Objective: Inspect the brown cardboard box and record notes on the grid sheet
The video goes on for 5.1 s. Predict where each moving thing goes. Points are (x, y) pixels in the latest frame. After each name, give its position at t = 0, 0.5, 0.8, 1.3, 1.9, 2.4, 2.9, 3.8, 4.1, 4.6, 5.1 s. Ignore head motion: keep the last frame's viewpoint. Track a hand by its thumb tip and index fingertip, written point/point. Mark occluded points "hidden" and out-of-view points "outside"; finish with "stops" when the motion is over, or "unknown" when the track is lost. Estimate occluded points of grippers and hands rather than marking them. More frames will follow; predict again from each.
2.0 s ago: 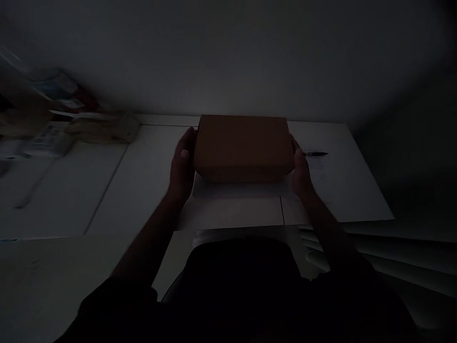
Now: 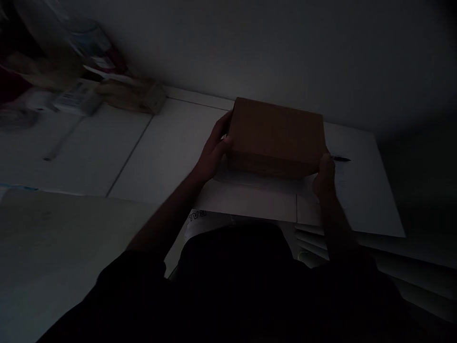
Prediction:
brown cardboard box: (276, 137) (277, 139) (274, 136) (218, 115) (155, 124) (152, 132) (155, 135) (152, 137) (199, 136) stops
left hand: (231, 142)/(236, 112) (236, 135)/(236, 111) (231, 129)/(231, 107) (167, 122)/(156, 81) (95, 145)/(69, 103) (95, 150)/(75, 118) (100, 153)/(83, 121) (91, 147)/(21, 115) (138, 151)/(82, 98) (300, 210)/(325, 210) (322, 230)/(341, 231)

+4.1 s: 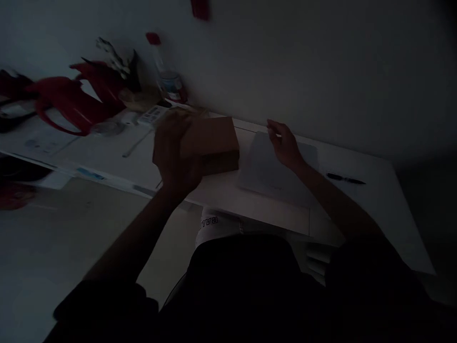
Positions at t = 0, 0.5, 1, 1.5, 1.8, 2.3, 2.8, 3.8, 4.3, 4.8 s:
black pen: (346, 178) (346, 178) (346, 178) (346, 179) (358, 173) (384, 185) (400, 196) (393, 196) (402, 198) (386, 194)
left hand: (202, 153)/(191, 121) (314, 218)/(337, 220) (335, 247)/(356, 251) (332, 245)/(347, 240) (331, 246)/(347, 239) (333, 245)/(348, 237) (334, 243)/(347, 237) (333, 241)/(343, 237) stops
right hand: (270, 130)/(264, 122) (340, 152)/(333, 148) (364, 181)/(359, 174) (354, 183)/(350, 180) (363, 181)/(362, 180) (373, 185)/(375, 185) (385, 182)/(386, 185) (364, 180)/(363, 191) (371, 181)/(368, 194) (349, 184)/(352, 195)

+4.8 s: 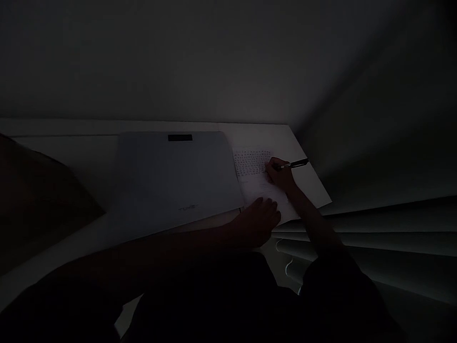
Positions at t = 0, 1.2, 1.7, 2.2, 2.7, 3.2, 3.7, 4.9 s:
black pen: (291, 165) (287, 164) (288, 164) (290, 164) (288, 162) (288, 162) (297, 164) (255, 153)
right hand: (265, 162)/(272, 171) (263, 163)/(270, 171) (264, 162)/(271, 170) (266, 161)/(272, 170) (265, 162)/(272, 171) (265, 162)/(272, 171) (282, 151)/(283, 154) (267, 150)/(264, 148)

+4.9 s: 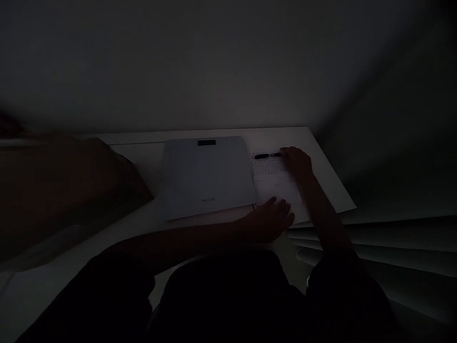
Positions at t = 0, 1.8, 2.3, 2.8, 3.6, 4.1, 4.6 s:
brown cardboard box: (68, 195) (65, 197) (55, 200) (53, 202) (104, 153) (193, 156) (207, 161)
right hand: (282, 152)/(280, 151) (85, 173)/(109, 164) (93, 174)/(116, 162) (85, 169)/(104, 158) (152, 143)/(160, 127) (233, 153)/(231, 142) (245, 161)/(243, 150)

